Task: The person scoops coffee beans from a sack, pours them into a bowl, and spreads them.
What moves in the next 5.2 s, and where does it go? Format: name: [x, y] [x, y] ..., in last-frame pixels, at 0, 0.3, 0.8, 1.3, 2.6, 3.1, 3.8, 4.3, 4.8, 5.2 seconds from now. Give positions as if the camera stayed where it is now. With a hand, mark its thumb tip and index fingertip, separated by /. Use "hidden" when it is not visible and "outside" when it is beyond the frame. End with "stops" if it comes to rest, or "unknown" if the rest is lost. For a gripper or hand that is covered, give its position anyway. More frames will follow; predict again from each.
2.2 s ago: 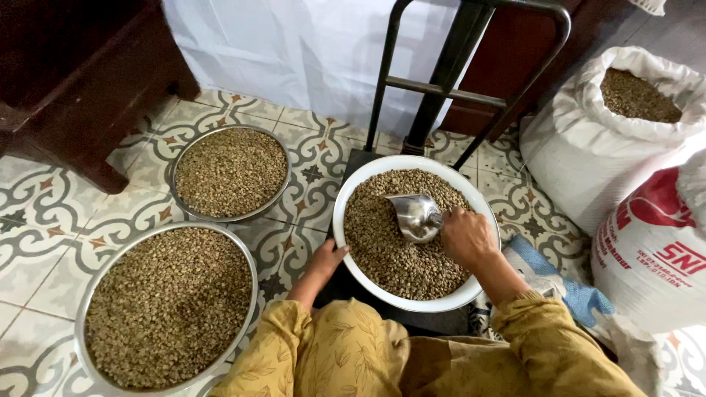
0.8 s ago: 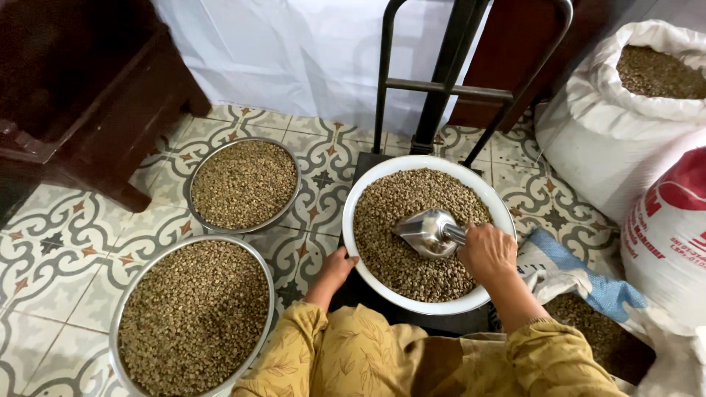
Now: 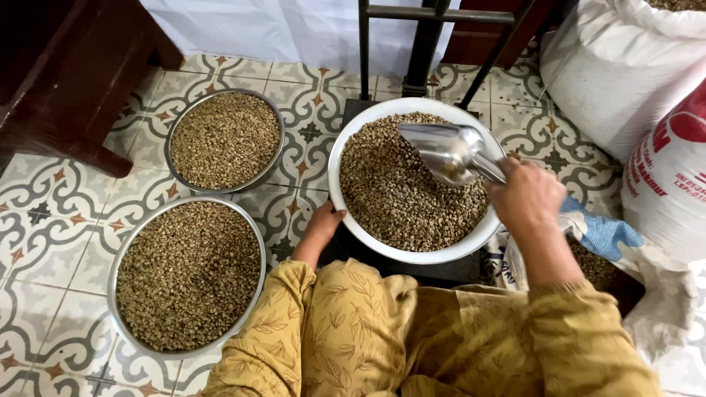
metal scoop: [453, 154] [433, 160] [463, 200] [489, 204] [595, 315] [581, 300] [645, 293] [503, 202] [633, 304] [595, 309]
left hand: [347, 210]/[340, 205] [350, 209]/[340, 203] [349, 208]/[341, 205] [343, 207]/[343, 210] [332, 220]/[332, 217] [334, 220]/[332, 215] [343, 218]/[332, 227] [345, 217]/[344, 217] [341, 221]/[327, 232] [335, 221]/[329, 224]
right hand: [489, 184]/[498, 174] [472, 185]/[471, 172] [516, 232]/[508, 211] [546, 224]/[532, 216] [636, 354]/[636, 359] [586, 329]/[599, 348] [676, 361]/[662, 378] [548, 243]/[570, 244] [663, 355]/[681, 388] [619, 342]/[624, 361]

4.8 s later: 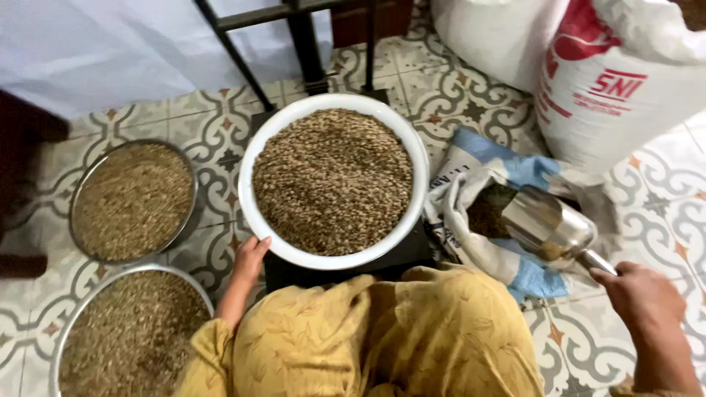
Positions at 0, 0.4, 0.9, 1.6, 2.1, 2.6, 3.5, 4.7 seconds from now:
metal scoop: [554, 228] [531, 241] [507, 233] [555, 226] [383, 207] [434, 180] [494, 230] [434, 173]
left hand: [269, 241]/[260, 256] [262, 243]/[258, 248] [260, 243]/[262, 245] [271, 235]/[272, 244] [264, 234]/[268, 243] [264, 233]/[266, 246] [258, 247]/[262, 247] [270, 238]/[272, 250]
right hand: [588, 268]/[612, 292] [558, 265]/[568, 280] [524, 260]/[527, 271] [601, 280]/[600, 298] [439, 230]/[468, 236] [483, 223]/[508, 210] [512, 257]/[518, 267] [492, 215]/[505, 216]

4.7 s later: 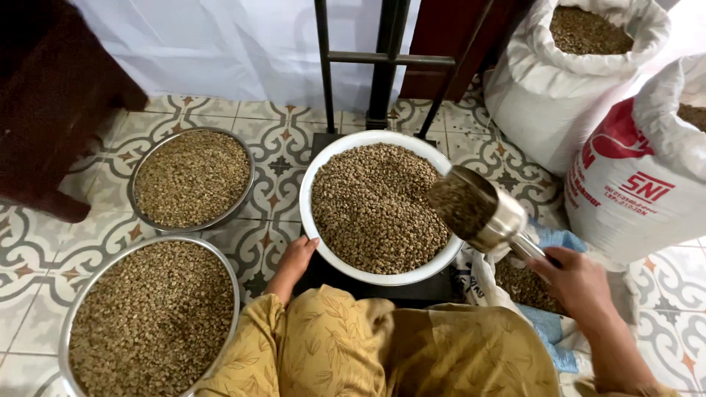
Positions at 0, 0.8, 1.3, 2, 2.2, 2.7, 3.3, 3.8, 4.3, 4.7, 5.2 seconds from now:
metal scoop: [485, 215] [588, 317] [564, 313] [561, 299] [573, 311] [551, 246] [574, 270] [563, 313] [537, 284] [563, 306] [573, 275]
left hand: [316, 238]/[313, 250] [307, 243]/[298, 257] [303, 245]/[300, 252] [309, 239]/[299, 247] [308, 240]/[295, 255] [319, 240]/[316, 249] [315, 242]/[309, 254] [304, 250]/[302, 253] [298, 254]/[299, 251] [311, 244]/[305, 257] [318, 239]/[314, 252]
right hand: [532, 261]/[542, 265] [604, 350]/[611, 377] [577, 345]/[583, 358] [566, 335]/[558, 345] [589, 366]/[577, 366] [594, 308]/[590, 303] [603, 320]/[606, 332] [573, 350]/[570, 358] [526, 324]/[534, 311] [572, 357]/[563, 367] [607, 342]/[594, 350]

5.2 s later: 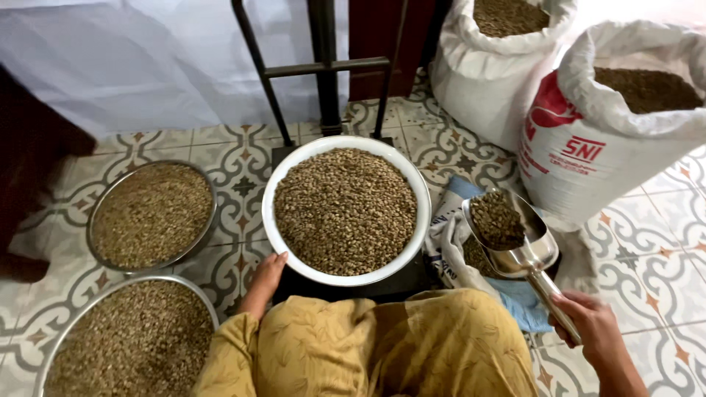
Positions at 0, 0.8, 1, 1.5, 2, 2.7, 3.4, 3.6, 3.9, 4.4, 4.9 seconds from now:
metal scoop: [515, 240] [500, 237] [538, 282] [543, 271] [536, 268] [487, 229] [553, 269] [551, 288] [529, 264] [530, 260] [560, 256]
left hand: [284, 252]/[283, 265] [281, 254]/[280, 267] [279, 260]/[282, 257] [272, 262]/[272, 265] [275, 257]/[273, 266] [292, 248]/[291, 259] [286, 256]/[286, 261] [285, 255]/[280, 267] [278, 260]/[279, 263] [287, 254]/[287, 261] [297, 247]/[296, 258]
right hand: [552, 296]/[543, 305] [530, 280]/[535, 291] [554, 316]/[555, 337] [545, 297]/[545, 305] [538, 305]/[528, 310] [538, 279]/[536, 287] [582, 306]/[591, 330] [578, 320]/[577, 335] [533, 290]/[534, 304] [543, 293]/[535, 301] [604, 312]/[596, 322]

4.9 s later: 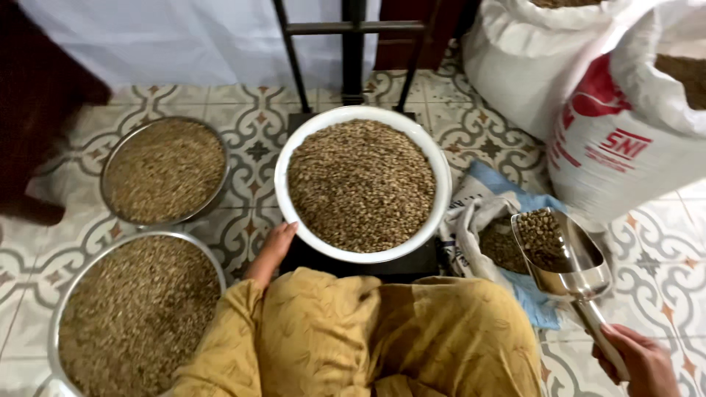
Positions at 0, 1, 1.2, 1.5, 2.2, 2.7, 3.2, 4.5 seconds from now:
metal scoop: [564, 262] [507, 207] [558, 253] [543, 287] [527, 262] [559, 280] [433, 169] [535, 265]
left hand: [295, 223]/[293, 234] [291, 224]/[295, 231] [292, 227]/[294, 233] [287, 231]/[286, 242] [282, 234]/[284, 242] [290, 230]/[286, 246] [290, 228]/[293, 236] [282, 234]/[280, 241]
right hand: [600, 326]/[591, 334] [563, 293]/[563, 266] [589, 303]/[597, 317] [563, 314]/[562, 325] [530, 293]/[522, 300] [590, 341]/[580, 345] [477, 210]/[488, 216] [536, 291]/[534, 304]

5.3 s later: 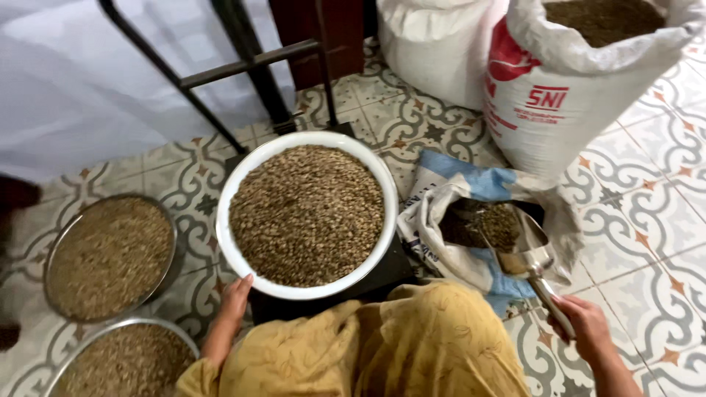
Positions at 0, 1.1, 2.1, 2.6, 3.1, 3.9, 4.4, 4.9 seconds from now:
metal scoop: [518, 246] [491, 223] [529, 227] [531, 238] [462, 213] [505, 236] [506, 248] [470, 243]
left hand: [250, 277]/[253, 279] [253, 273]/[258, 279] [251, 291]/[244, 278] [246, 276]/[250, 287] [253, 271]/[259, 284] [252, 275]/[259, 282] [244, 285]/[249, 288] [244, 284]/[245, 285]
right hand: [553, 299]/[545, 306] [536, 252]/[556, 262] [530, 254]/[534, 264] [554, 290]/[545, 294] [520, 259]/[520, 264] [543, 248]/[569, 265] [543, 264]/[551, 273] [495, 266]/[498, 272]

